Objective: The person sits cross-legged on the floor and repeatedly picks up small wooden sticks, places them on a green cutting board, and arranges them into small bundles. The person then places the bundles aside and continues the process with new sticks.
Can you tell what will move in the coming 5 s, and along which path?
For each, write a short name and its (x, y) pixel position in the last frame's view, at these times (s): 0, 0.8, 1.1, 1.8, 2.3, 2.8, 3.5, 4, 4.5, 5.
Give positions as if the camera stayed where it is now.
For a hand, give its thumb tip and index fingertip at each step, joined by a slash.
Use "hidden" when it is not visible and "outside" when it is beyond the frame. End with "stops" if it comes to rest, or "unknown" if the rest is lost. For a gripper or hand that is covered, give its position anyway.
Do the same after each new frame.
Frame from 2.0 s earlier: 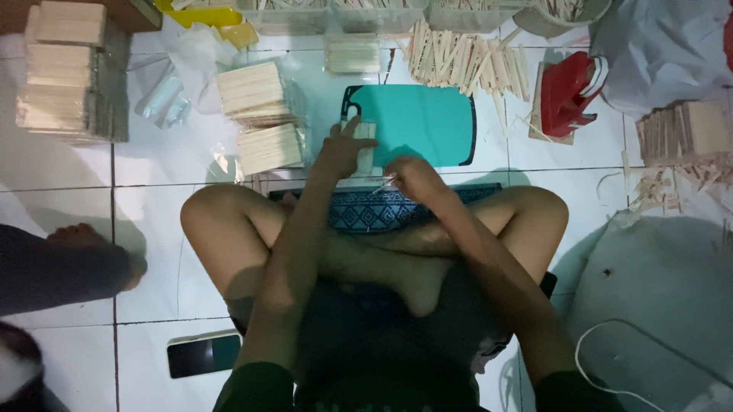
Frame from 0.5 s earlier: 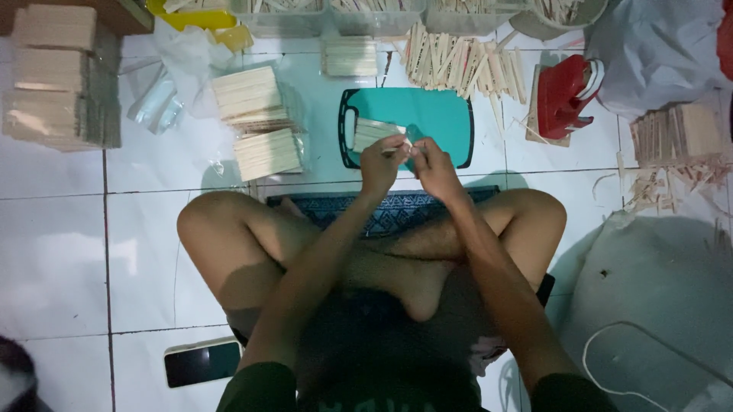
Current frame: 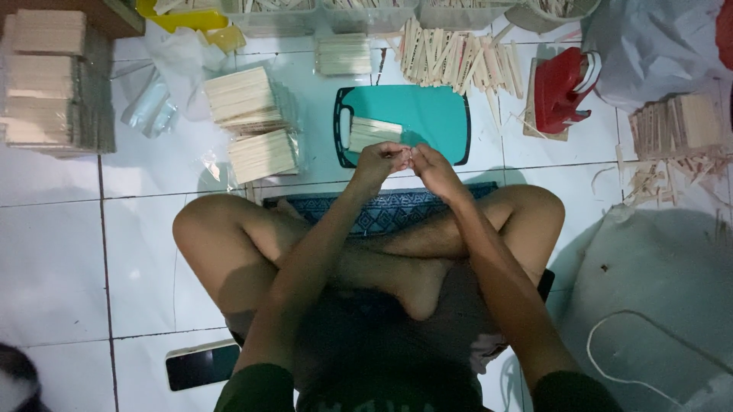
small flat wooden stick: (405, 154) (404, 154) (421, 146) (412, 156) stops
left hand: (407, 153)/(406, 147) (391, 146)/(390, 118) (391, 145)/(390, 117) (396, 148)/(392, 121) stops
right hand: (414, 147)/(412, 165) (402, 155)/(402, 150) (423, 146)/(422, 143) (409, 157)/(408, 152) (409, 158)/(410, 155) (406, 157)/(407, 157) (408, 157)/(413, 158) (407, 156)/(410, 152) (406, 156)/(408, 156) (403, 157)/(407, 160)

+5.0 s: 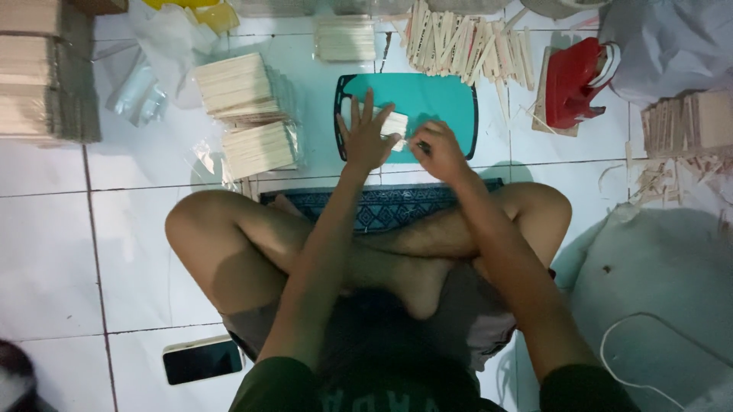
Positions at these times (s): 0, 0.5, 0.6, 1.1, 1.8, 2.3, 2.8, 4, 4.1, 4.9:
clear plastic packet of wooden sticks: (384, 128) (378, 124) (375, 124) (371, 122) (370, 120) (371, 125) (377, 131) (381, 122) stops
small flat wooden stick: hidden hidden hidden hidden hidden hidden hidden (474, 39) (481, 39) (510, 25)
left hand: (401, 133)/(393, 104) (392, 128)/(387, 98) (390, 127)/(385, 96) (385, 123)/(376, 93) (385, 121)/(373, 91) (388, 128)/(378, 98) (394, 136)/(390, 106) (399, 128)/(399, 99) (401, 127)/(400, 99) (399, 128)/(395, 95)
right hand: (406, 141)/(411, 144) (407, 134)/(403, 130) (404, 133)/(398, 123) (404, 137)/(408, 123) (411, 124)/(410, 116) (416, 115)/(412, 109) (425, 109)/(424, 107) (475, 45)/(476, 50) (479, 46)/(482, 51) (499, 36)/(495, 44)

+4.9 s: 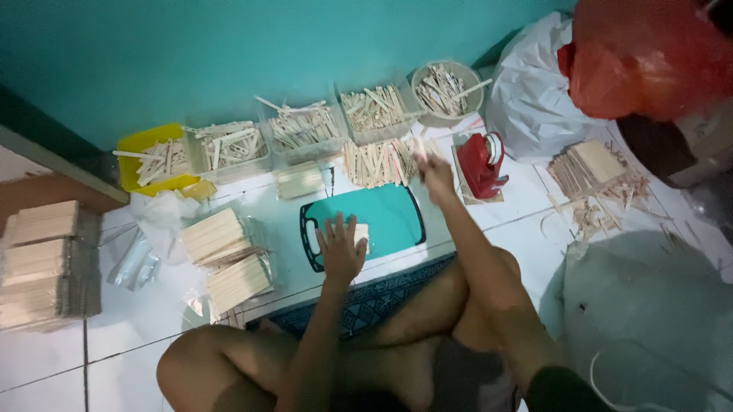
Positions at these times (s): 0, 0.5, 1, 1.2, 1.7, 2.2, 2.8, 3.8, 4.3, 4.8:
small flat wooden stick: (420, 149) (358, 226) (357, 233) (391, 237) (381, 241) (380, 246) (382, 249) (377, 245) stops
left hand: (364, 238)/(354, 215) (350, 218)/(345, 207) (361, 225)/(351, 219) (356, 235)/(345, 215) (365, 241)/(353, 221) stops
right hand: (415, 157)/(415, 163) (362, 229)/(358, 232) (368, 238)/(362, 233) (389, 244)/(390, 238) (380, 246)/(379, 241) (376, 246)/(375, 245) (379, 253)/(376, 250) (374, 248)/(375, 244) stops

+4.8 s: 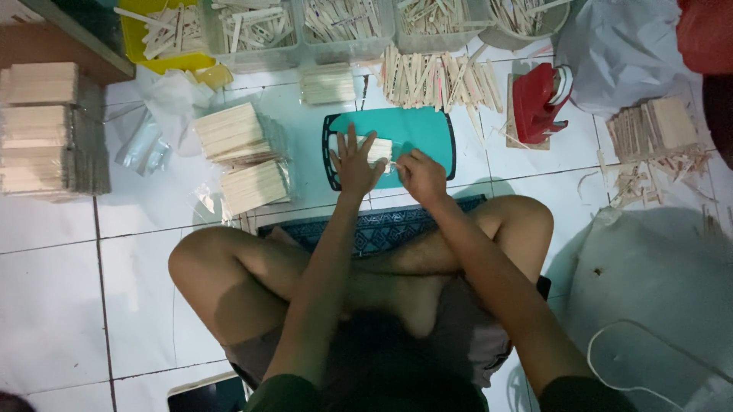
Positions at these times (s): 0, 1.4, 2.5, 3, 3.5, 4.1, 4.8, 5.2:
clear plastic packet of wooden sticks: (369, 153) (365, 152) (361, 149) (364, 152) (373, 169) (363, 189) (363, 187) (373, 185)
left hand: (385, 158)/(374, 131) (385, 157)/(370, 132) (380, 152)/(373, 130) (372, 173)/(362, 131) (374, 149)/(368, 148) (363, 149)/(370, 145) (364, 141)/(364, 162) (371, 146)/(375, 159)
right hand: (396, 164)/(398, 166) (426, 163)/(427, 161) (391, 155)/(382, 142) (386, 153)/(388, 137) (386, 153)/(391, 150) (378, 196)/(380, 167) (386, 186)/(388, 175) (389, 158)/(398, 176)

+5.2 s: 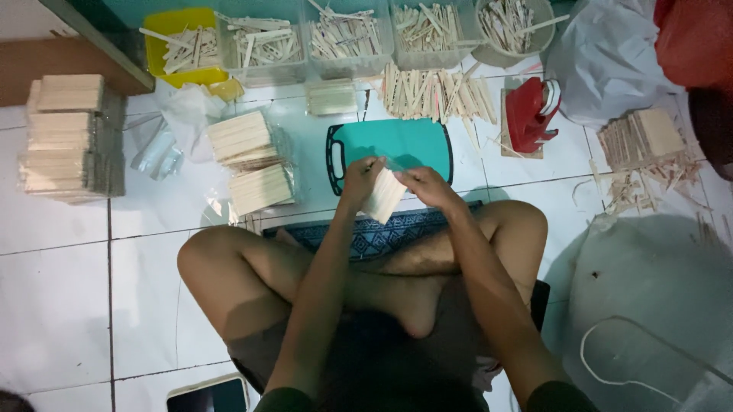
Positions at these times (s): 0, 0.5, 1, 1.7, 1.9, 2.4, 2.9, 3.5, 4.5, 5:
clear plastic packet of wooden sticks: (383, 196) (381, 197) (391, 182) (387, 164) (380, 176) (380, 182) (375, 180) (376, 182) stops
small flat wooden stick: hidden hidden hidden hidden hidden (456, 109) (422, 172) (414, 186) (408, 191) (409, 190)
left hand: (381, 159)/(384, 171) (384, 159)/(386, 160) (396, 164)/(397, 170) (401, 174)/(368, 141) (391, 193)/(382, 155) (398, 188)/(399, 162) (393, 186)/(394, 162) (391, 186)/(394, 167) stops
right hand: (397, 171)/(406, 187) (395, 173)/(414, 195) (394, 169)/(400, 167) (405, 155)/(404, 161) (424, 142)/(425, 145) (459, 107)/(463, 115) (428, 180)/(425, 173) (412, 185)/(413, 183) (404, 193)/(402, 187) (403, 191)/(403, 187)

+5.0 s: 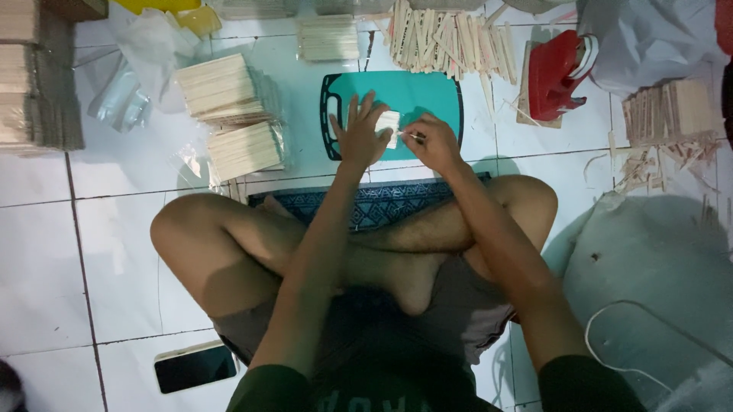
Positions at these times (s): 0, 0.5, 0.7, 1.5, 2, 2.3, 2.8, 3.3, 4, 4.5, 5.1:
small flat wooden stick: (409, 134) (407, 137) (408, 136) (404, 138) (404, 137) (402, 137) (402, 140) (399, 139) (394, 144) (400, 135) (402, 136)
left hand: (389, 127)/(388, 107) (391, 125)/(386, 103) (392, 126)/(388, 105) (391, 127)/(385, 105) (393, 128)/(387, 104) (394, 128)/(387, 106) (396, 128)/(389, 107) (395, 128)/(385, 105) (392, 129)/(390, 114) (395, 131)/(392, 111) (384, 155)/(391, 111)
right hand: (402, 134)/(402, 130) (402, 135)/(402, 133) (401, 136)/(402, 133) (400, 137)/(399, 136) (400, 136)/(398, 136) (397, 138)/(398, 138) (399, 138)/(398, 137) (396, 138)/(397, 140) (398, 143)/(398, 144) (400, 140)/(398, 138) (401, 137)/(399, 135)

